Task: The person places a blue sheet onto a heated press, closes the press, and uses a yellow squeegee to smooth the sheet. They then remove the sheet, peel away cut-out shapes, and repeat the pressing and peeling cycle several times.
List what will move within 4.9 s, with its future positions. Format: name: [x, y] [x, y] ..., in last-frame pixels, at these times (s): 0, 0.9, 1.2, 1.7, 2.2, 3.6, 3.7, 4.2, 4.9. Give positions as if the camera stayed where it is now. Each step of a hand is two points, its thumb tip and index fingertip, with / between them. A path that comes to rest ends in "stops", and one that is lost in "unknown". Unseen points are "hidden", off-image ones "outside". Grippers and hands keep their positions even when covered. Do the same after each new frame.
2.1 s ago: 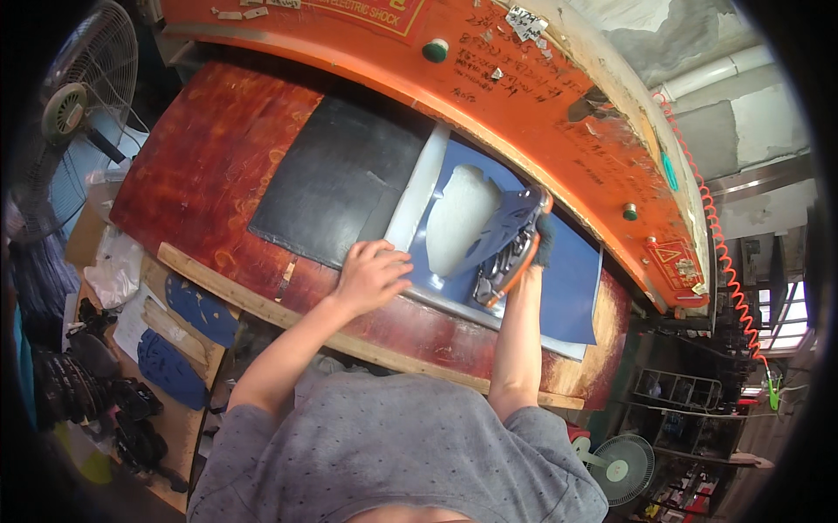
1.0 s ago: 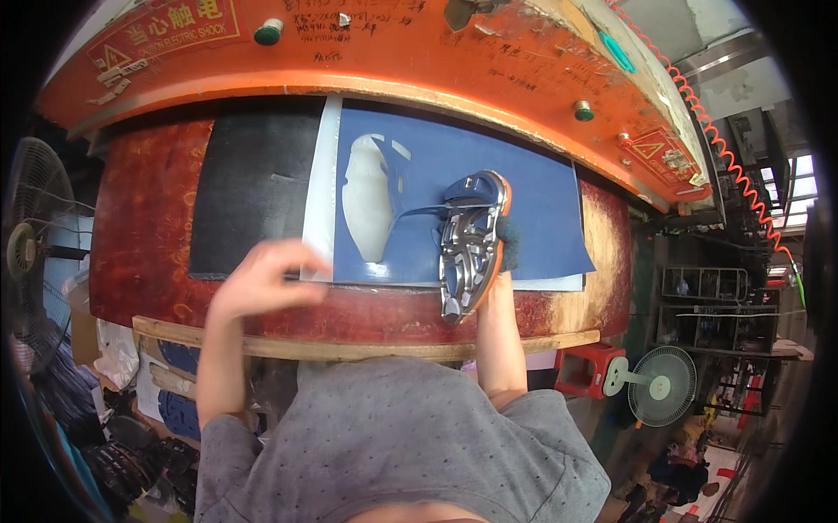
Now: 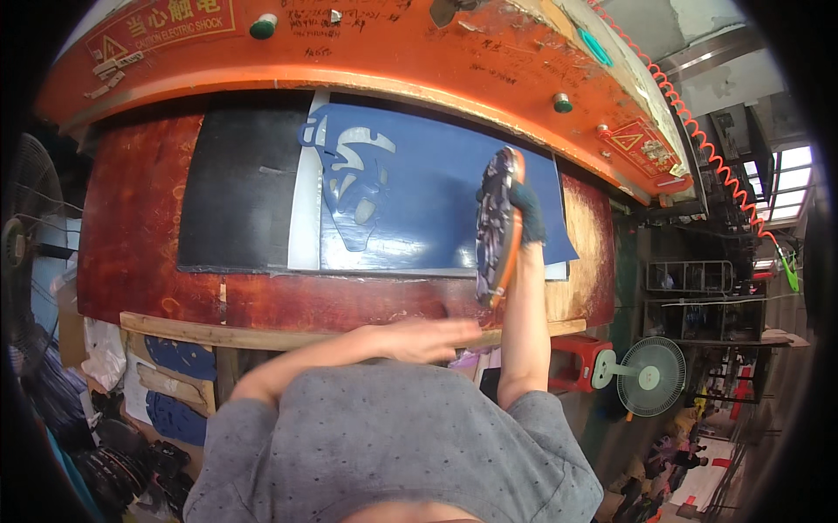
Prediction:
orange metal cutting die: hidden [395, 157] [444, 119] [444, 119] [444, 119] [444, 119] [444, 119] [436, 120] [557, 194]
blue sheet: [432, 194] [432, 194] [432, 194] [432, 194] [432, 194] [432, 194] [432, 194] [455, 148] [439, 161]
red sliding press table with wooden rail: [360, 301] [344, 264] [374, 200] [381, 155] [379, 144] [375, 265] [370, 265] [375, 289] [375, 289]
left hand: [442, 351]/[463, 327] [318, 271]/[316, 265] [339, 212]/[331, 196] [349, 175]/[342, 156] [349, 170]/[341, 152] [349, 308]/[341, 276] [348, 304]/[344, 284] [392, 225]/[393, 191] [381, 223]/[382, 193]

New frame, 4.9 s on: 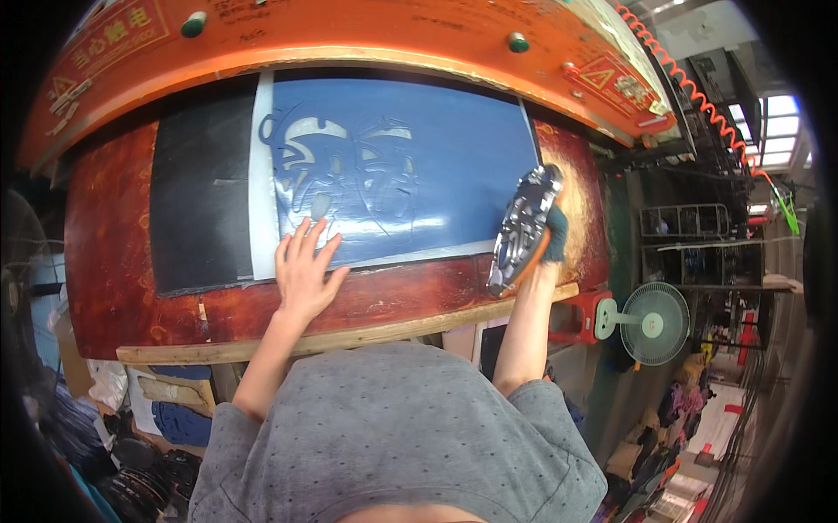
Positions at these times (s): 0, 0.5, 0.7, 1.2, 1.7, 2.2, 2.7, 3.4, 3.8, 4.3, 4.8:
orange metal cutting die: [526, 229] [452, 165] [453, 164] [450, 152] stops
red sliding press table with wooden rail: [360, 303] [358, 297] [354, 296] [354, 274] [340, 234] [353, 232] [348, 254] [345, 277] [347, 270] [359, 245] [363, 223]
left hand: [341, 268]/[335, 237] [311, 319]/[310, 308] [311, 313]/[310, 305] [306, 303]/[303, 297] [306, 298]/[296, 287] [301, 294]/[291, 284] [305, 307]/[298, 303] [315, 318]/[311, 310] [324, 318]/[314, 306] [327, 308]/[316, 296] [349, 292]/[336, 275]
right hand: [538, 200]/[528, 184] [423, 148]/[460, 127] [443, 138]/[461, 132] [504, 218]/[501, 227] [512, 241]/[504, 241] [497, 270]/[489, 272] [488, 160]/[491, 157] [487, 196]/[492, 199] [473, 224]/[481, 229] [505, 185]/[504, 184] [462, 300]/[458, 298]

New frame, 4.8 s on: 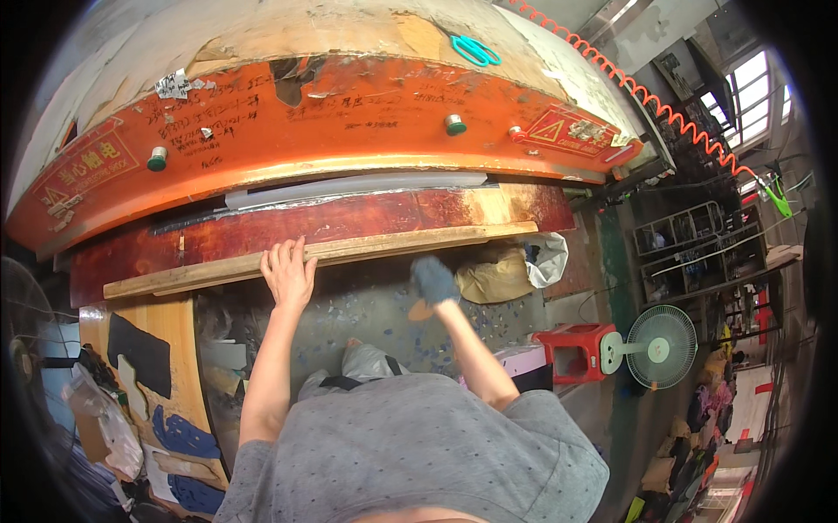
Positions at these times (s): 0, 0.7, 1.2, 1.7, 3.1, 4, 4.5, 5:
orange metal cutting die: [399, 170] [399, 170] [399, 170] [399, 170] [502, 250] [519, 267] [534, 259] [434, 198]
blue sheet: [355, 181] [355, 181] [355, 181] [350, 223] [339, 212] [354, 218] [349, 224] [354, 211]
red sliding press table with wooden rail: [327, 220] [320, 231] [293, 287] [272, 321] [382, 258] [382, 258] [382, 258] [364, 276]
left hand: [311, 261]/[300, 241] [318, 261]/[303, 244] [304, 313]/[296, 315] [304, 355]/[298, 357] [436, 238]/[434, 204] [452, 254]/[448, 227] [476, 240]/[477, 220] [338, 320]/[339, 316]
right hand: [417, 263]/[415, 267] [400, 321]/[398, 322] [436, 208]/[439, 206] [417, 219]/[434, 220] [469, 217]/[466, 210] [527, 234]/[519, 228] [550, 226]/[541, 218] [418, 178]/[447, 164]

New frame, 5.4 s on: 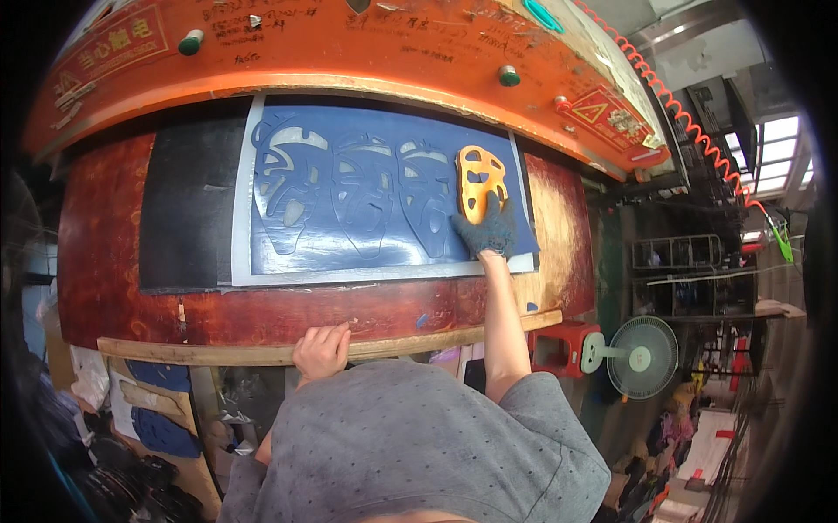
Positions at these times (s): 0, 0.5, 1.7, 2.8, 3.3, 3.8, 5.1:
orange metal cutting die: [481, 187] [478, 181] [461, 145] [461, 145] [461, 145] [461, 145] [485, 199]
red sliding press table with wooden rail: [340, 311] [335, 300] [350, 220] [404, 207] [397, 193] [373, 252] [366, 316]
left hand: [345, 331]/[345, 326] [344, 323]/[342, 320] [339, 250]/[330, 229] [324, 238]/[317, 217] [323, 226]/[310, 203] [340, 277]/[330, 257] [344, 321]/[342, 318]
right hand: [457, 211]/[495, 188] [466, 175]/[486, 168] [351, 330]/[353, 323] [401, 282]/[401, 277] [419, 348]/[416, 346] [435, 364]/[435, 361] [484, 179]/[512, 170]

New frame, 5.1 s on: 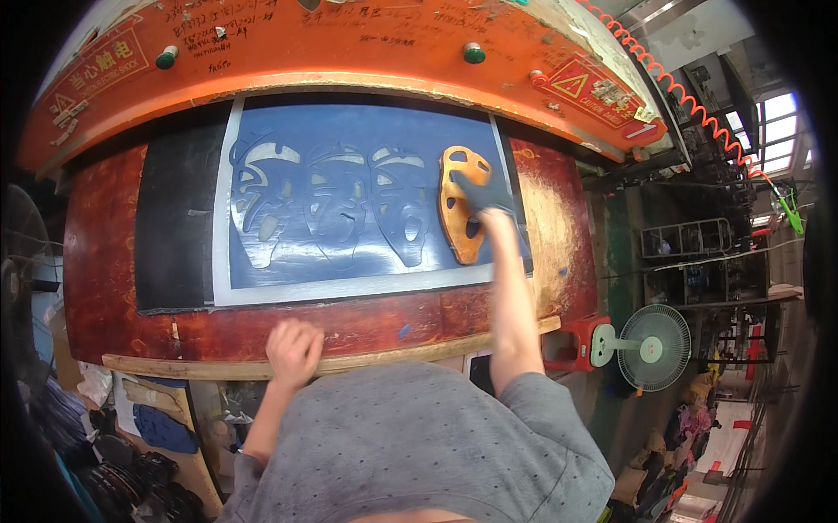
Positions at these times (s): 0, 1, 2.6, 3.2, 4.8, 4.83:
orange metal cutting die: [465, 201] [584, 308] [539, 285] stops
blue sheet: [367, 196] [377, 215] [385, 221] [382, 217] [350, 229] [347, 224]
red sliding press table with wooden rail: [347, 327] [331, 361] stops
left hand: [322, 333]/[320, 330] [352, 312]/[350, 293] [428, 289]/[424, 259] [430, 249]/[425, 231] [454, 231]/[447, 221] [456, 234]/[447, 222]
right hand: [460, 181]/[493, 169] [590, 292]/[582, 278] [512, 235]/[503, 233] [466, 261]/[471, 239] [458, 280]/[454, 265] [455, 264]/[454, 244]

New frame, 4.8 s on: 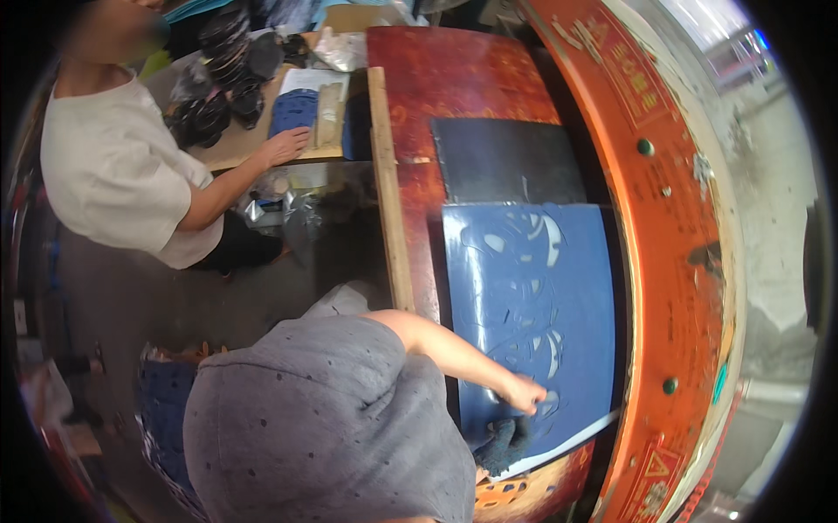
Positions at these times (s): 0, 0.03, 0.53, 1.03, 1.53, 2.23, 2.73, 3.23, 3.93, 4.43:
blue sheet: [530, 327] [532, 323] [537, 314] [525, 327] [538, 319] [532, 315] [531, 297] [497, 369] [539, 320] [533, 315]
left hand: [532, 413]/[536, 406] [529, 415]/[535, 406] [546, 404]/[547, 402] [515, 377]/[526, 381] [510, 414]/[505, 409] [509, 429]/[512, 414] [520, 420]/[527, 400] [505, 427]/[511, 414] [509, 428]/[527, 408] [530, 401]/[539, 397]
right hand: [501, 426]/[512, 420] [513, 420]/[526, 416] [538, 404]/[549, 400] [502, 405]/[510, 403] [532, 420]/[536, 414] [544, 421]/[543, 410] [539, 365]/[525, 347] [402, 349]/[387, 321] [526, 420]/[544, 407] [514, 428]/[528, 418]

